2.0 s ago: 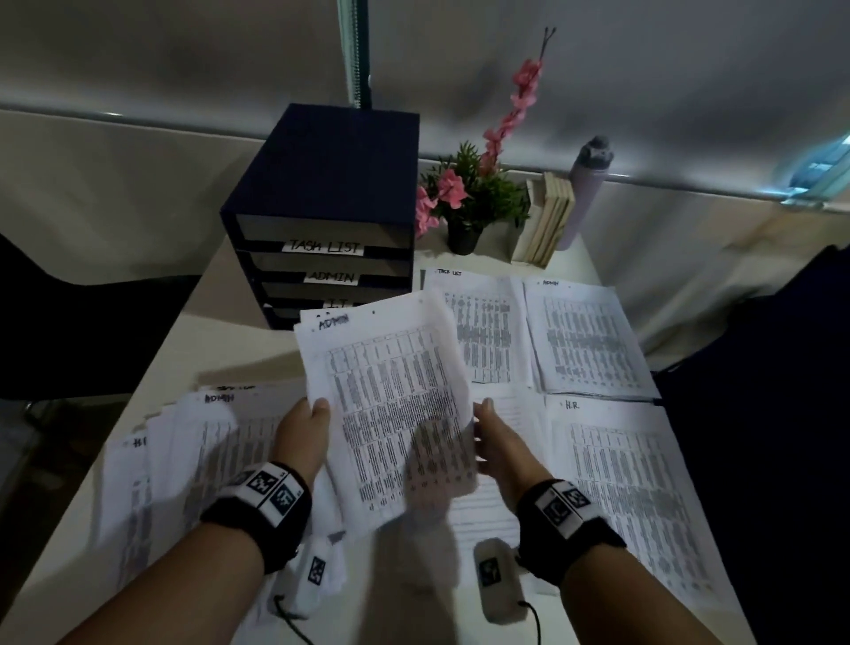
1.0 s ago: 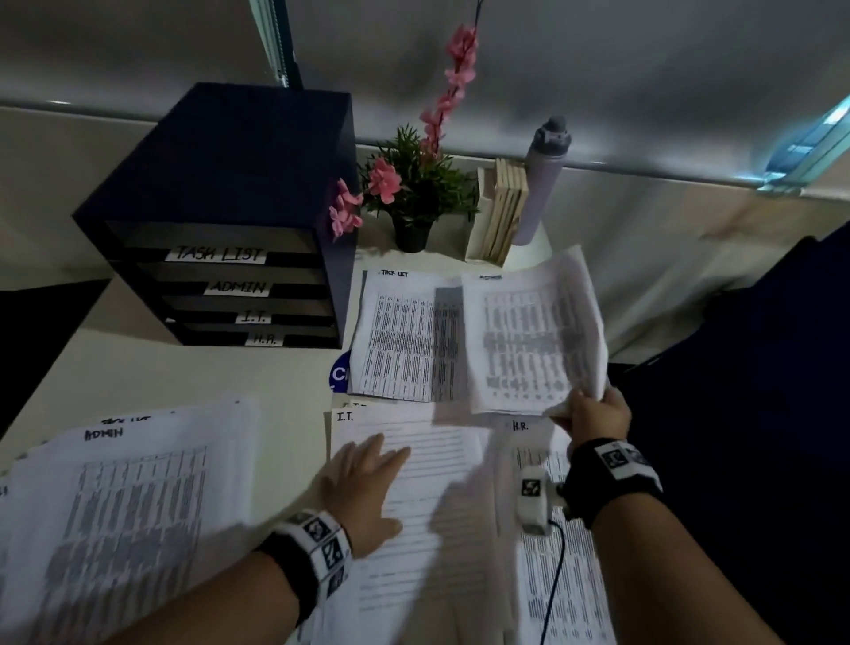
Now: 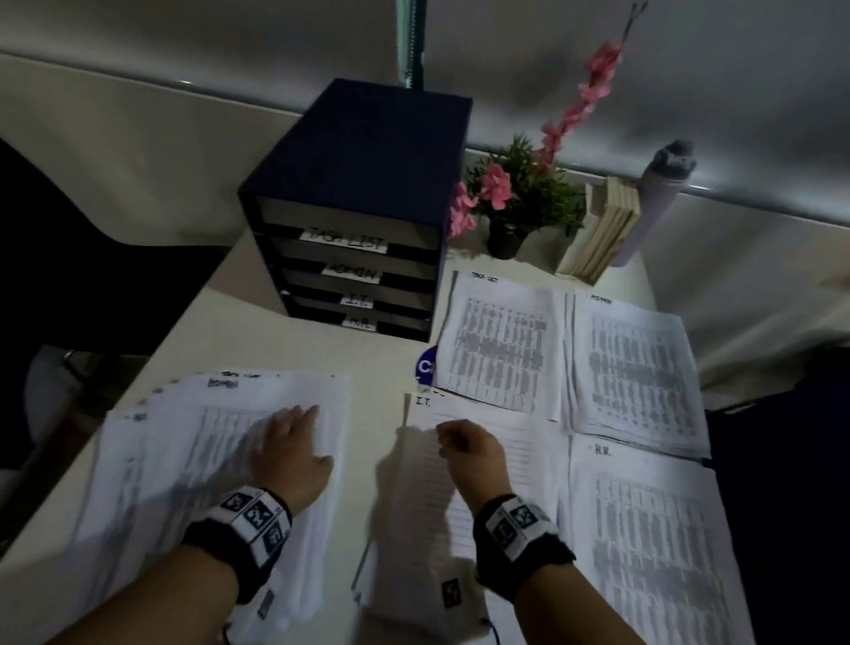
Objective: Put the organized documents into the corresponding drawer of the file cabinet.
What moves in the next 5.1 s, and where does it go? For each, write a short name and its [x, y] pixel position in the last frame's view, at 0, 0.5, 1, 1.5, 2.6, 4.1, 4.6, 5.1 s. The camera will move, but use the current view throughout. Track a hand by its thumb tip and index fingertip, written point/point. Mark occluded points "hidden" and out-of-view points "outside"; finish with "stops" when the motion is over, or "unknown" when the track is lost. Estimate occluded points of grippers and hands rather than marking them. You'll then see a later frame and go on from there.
printed sheets marked ADMIN: [226, 472] [252, 495] [294, 474] [337, 462] [456, 385] [637, 369] stops
printed sheet marked TASK LIST: hidden hidden [207, 467] [239, 433] [359, 376] [528, 363] [501, 338] [501, 344]
printed sheets marked TASK LIST: hidden hidden [216, 440] [216, 440] [216, 440] [216, 440] [216, 440] [293, 486]
left hand: [326, 451]/[310, 402] [189, 500]/[174, 471] [207, 464]/[214, 483] [220, 472]/[228, 448] [367, 405]/[368, 379] [368, 423]/[367, 388] [181, 453]/[147, 427] [186, 473]/[178, 447]
right hand: [443, 439]/[431, 434] [307, 478]/[332, 473] [356, 469]/[371, 464] [405, 469]/[399, 465] [526, 463]/[526, 455] [585, 376]/[600, 369] [533, 363]/[538, 336] [332, 475]/[351, 466]

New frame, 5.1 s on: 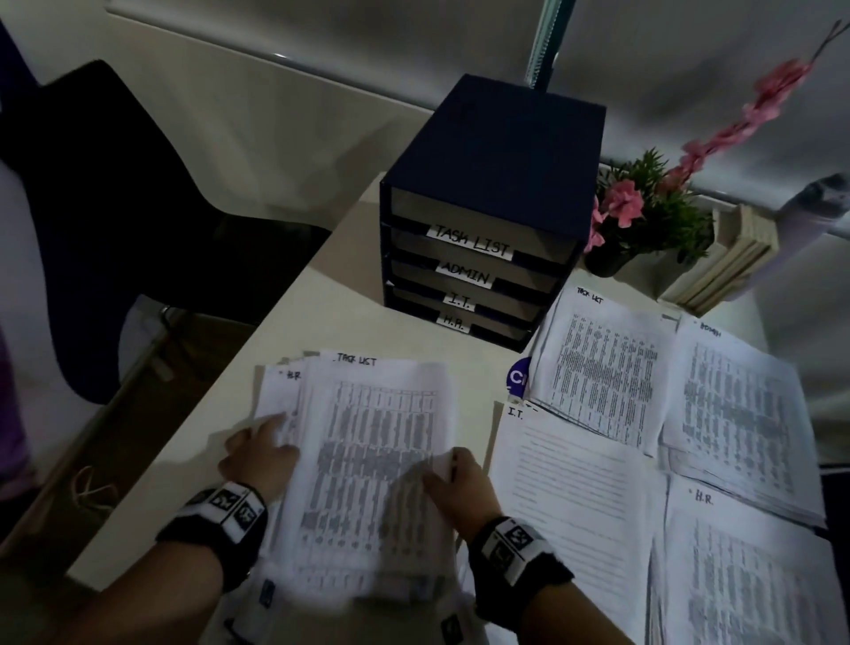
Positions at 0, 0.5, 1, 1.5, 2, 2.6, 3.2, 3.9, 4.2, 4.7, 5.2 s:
printed sheets marked TASK LIST: [372, 472] [426, 452] [431, 471] [406, 471] [412, 376] [530, 367] [621, 357] [606, 365] stops
printed sheets marked H.R.: [276, 399] [276, 399] [276, 399] [276, 399] [276, 399] [276, 399] [276, 399] [375, 469] [376, 475] [402, 470] [407, 476]
left hand: [289, 445]/[280, 418] [350, 444]/[348, 433] [317, 439]/[312, 431] [354, 461]/[333, 418] [345, 402]/[340, 370] [408, 424]/[397, 369] [388, 490]/[385, 413] [301, 454]/[296, 426] [303, 461]/[306, 429] [331, 462]/[314, 434] [323, 452]/[319, 433]
right hand: [425, 472]/[440, 465] [496, 475]/[492, 478] [488, 480]/[498, 498] [466, 488]/[478, 451] [479, 436]/[502, 402] [592, 469]/[598, 470] [656, 426]/[659, 425] [443, 466]/[453, 452] [464, 471]/[465, 454] [467, 463]/[474, 463] [477, 470]/[476, 479]

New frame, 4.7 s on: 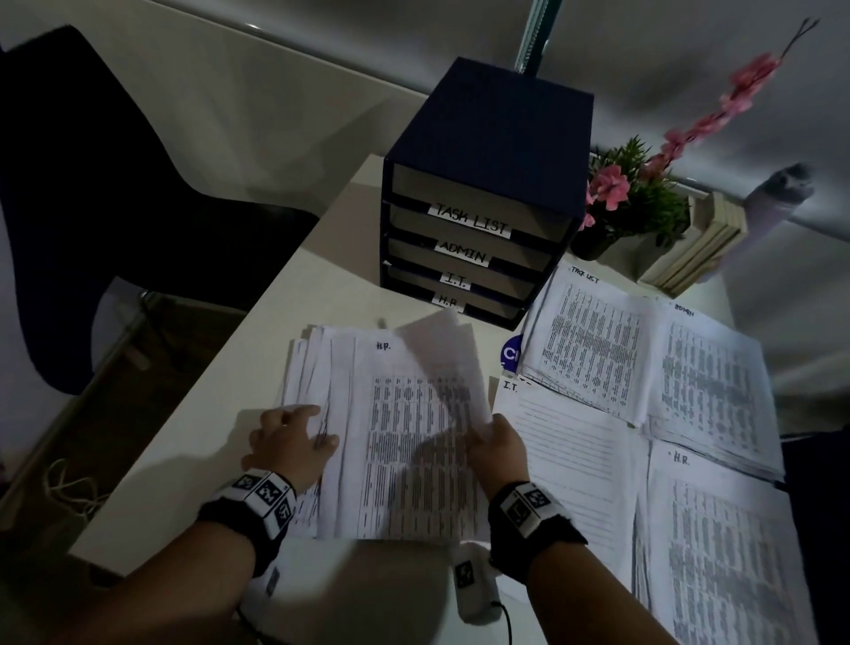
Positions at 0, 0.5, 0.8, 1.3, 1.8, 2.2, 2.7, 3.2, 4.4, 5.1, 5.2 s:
printed sheets marked H.R.: [412, 436] [416, 442] [411, 445] [431, 440] [427, 442] [414, 433] [419, 327] [450, 330] [718, 582] [724, 564] [724, 564]
left hand: [337, 434]/[317, 409] [328, 426]/[322, 409] [346, 424]/[317, 405] [322, 420]/[311, 415] [318, 406]/[316, 406] [338, 389]/[337, 389] [334, 314]/[339, 310] [391, 324]/[376, 296] [515, 541]/[547, 479] [407, 428]/[387, 379] [353, 427]/[317, 386]
right hand: [468, 432]/[474, 433] [477, 440]/[476, 448] [464, 442]/[468, 449] [494, 438]/[492, 441] [471, 440]/[472, 439] [477, 433]/[494, 397] [477, 375]/[504, 334] [530, 396]/[533, 392] [754, 591]/[767, 538] [569, 472]/[557, 460] [524, 461]/[510, 456]

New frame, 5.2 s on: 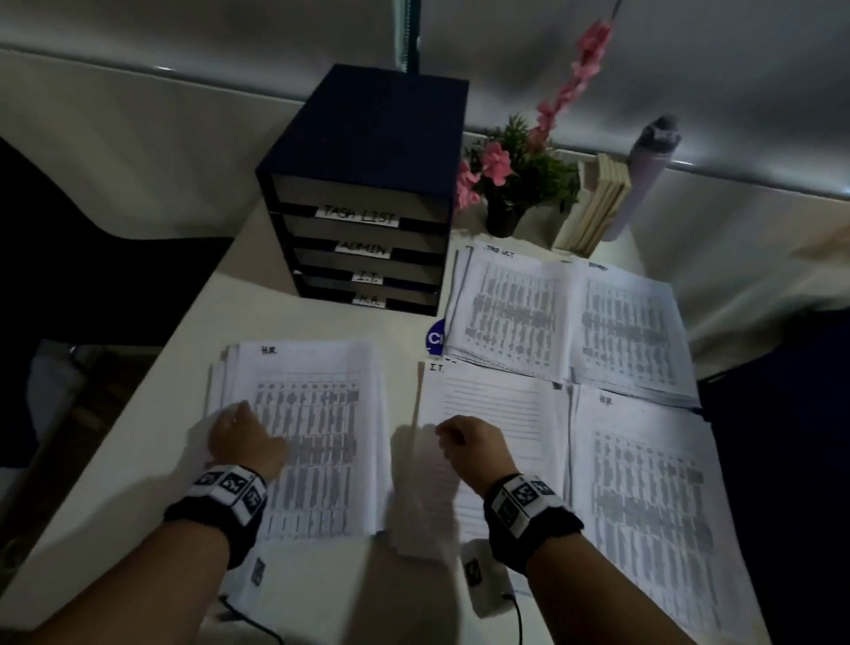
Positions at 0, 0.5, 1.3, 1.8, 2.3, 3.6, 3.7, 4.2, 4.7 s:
printed sheets marked H.R.: [305, 439] [282, 436] [314, 421] [333, 423] [316, 431] [389, 370] [450, 357] [649, 488] [680, 508]
left hand: [282, 437]/[241, 405] [246, 454]/[237, 434] [271, 443]/[257, 429] [252, 428]/[249, 430] [258, 414]/[261, 418] [347, 362]/[334, 329] [393, 356]/[373, 316] [479, 520]/[501, 457] [468, 521]/[494, 460]
right hand: [447, 436]/[436, 434] [371, 433]/[384, 429] [417, 424]/[417, 426] [445, 428]/[439, 431] [419, 411]/[412, 405] [462, 367]/[469, 355] [521, 383]/[522, 377] [707, 502]/[707, 504] [605, 489]/[602, 453]

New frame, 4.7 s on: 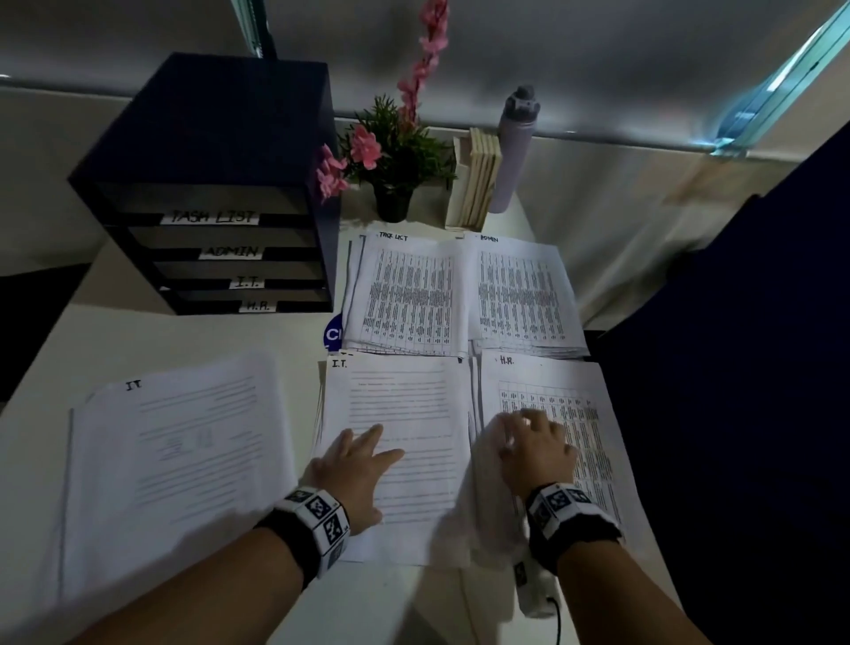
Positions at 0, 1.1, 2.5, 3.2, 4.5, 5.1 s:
printed sheets marked I.T.: [183, 463] [207, 469] [241, 459] [216, 464] [205, 335] [332, 383]
left hand: [380, 511]/[400, 445] [115, 509]/[95, 490] [105, 489]/[101, 488] [117, 495]/[107, 462] [119, 380]/[103, 345] [259, 415]/[237, 349]
right hand: [507, 449]/[502, 416] [279, 438]/[285, 441] [314, 434]/[313, 432] [282, 446]/[280, 432] [283, 373]/[306, 320] [416, 381]/[412, 364]

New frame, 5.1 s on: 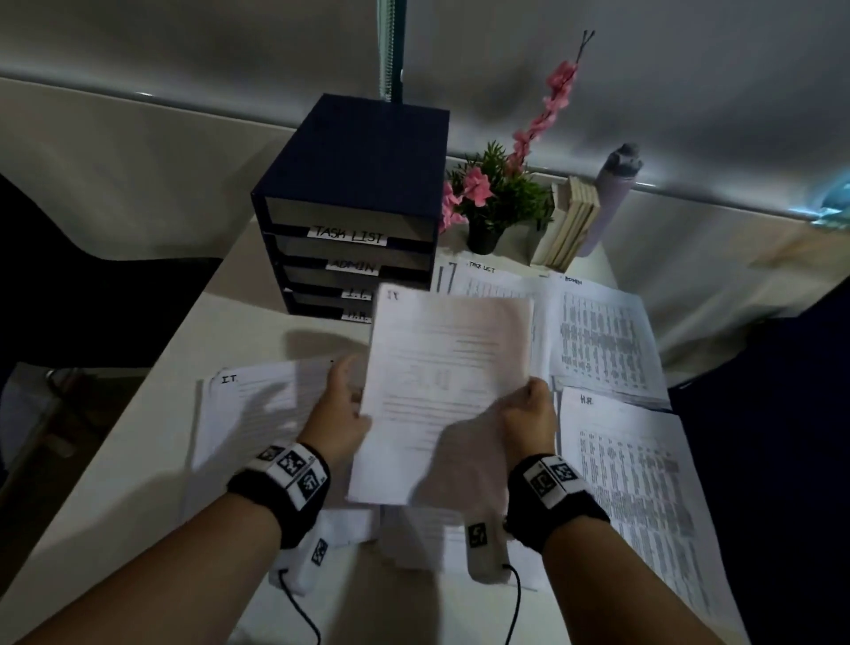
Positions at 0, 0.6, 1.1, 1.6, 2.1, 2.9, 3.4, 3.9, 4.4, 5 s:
printed sheets marked I.T.: [442, 396] [478, 449] [478, 449] [478, 449] [478, 449] [478, 449] hidden hidden hidden hidden
printed sheets marked I.T.: [266, 426] [266, 426] [244, 444] [288, 439] [300, 437] [478, 451] [468, 459] [482, 448] stops
printed sheets marked ADMIN: hidden hidden hidden hidden [292, 462] [292, 462] [292, 462] [292, 462] [310, 462] [329, 454]
left hand: [369, 415]/[358, 353] [329, 443]/[301, 404] [228, 479]/[221, 459] [242, 492]/[200, 452] [254, 457]/[259, 440] [257, 489]/[233, 439] [264, 491]/[226, 437] [254, 493]/[211, 450] [234, 454]/[229, 477] [218, 455]/[214, 436]
right hand: [514, 407]/[511, 390] [473, 424]/[465, 408] [353, 442]/[362, 439] [382, 430]/[396, 438] [384, 435]/[396, 438] [540, 451]/[540, 448] [526, 470]/[536, 427] [443, 442]/[437, 424] [367, 430]/[373, 426] [395, 427]/[384, 429]

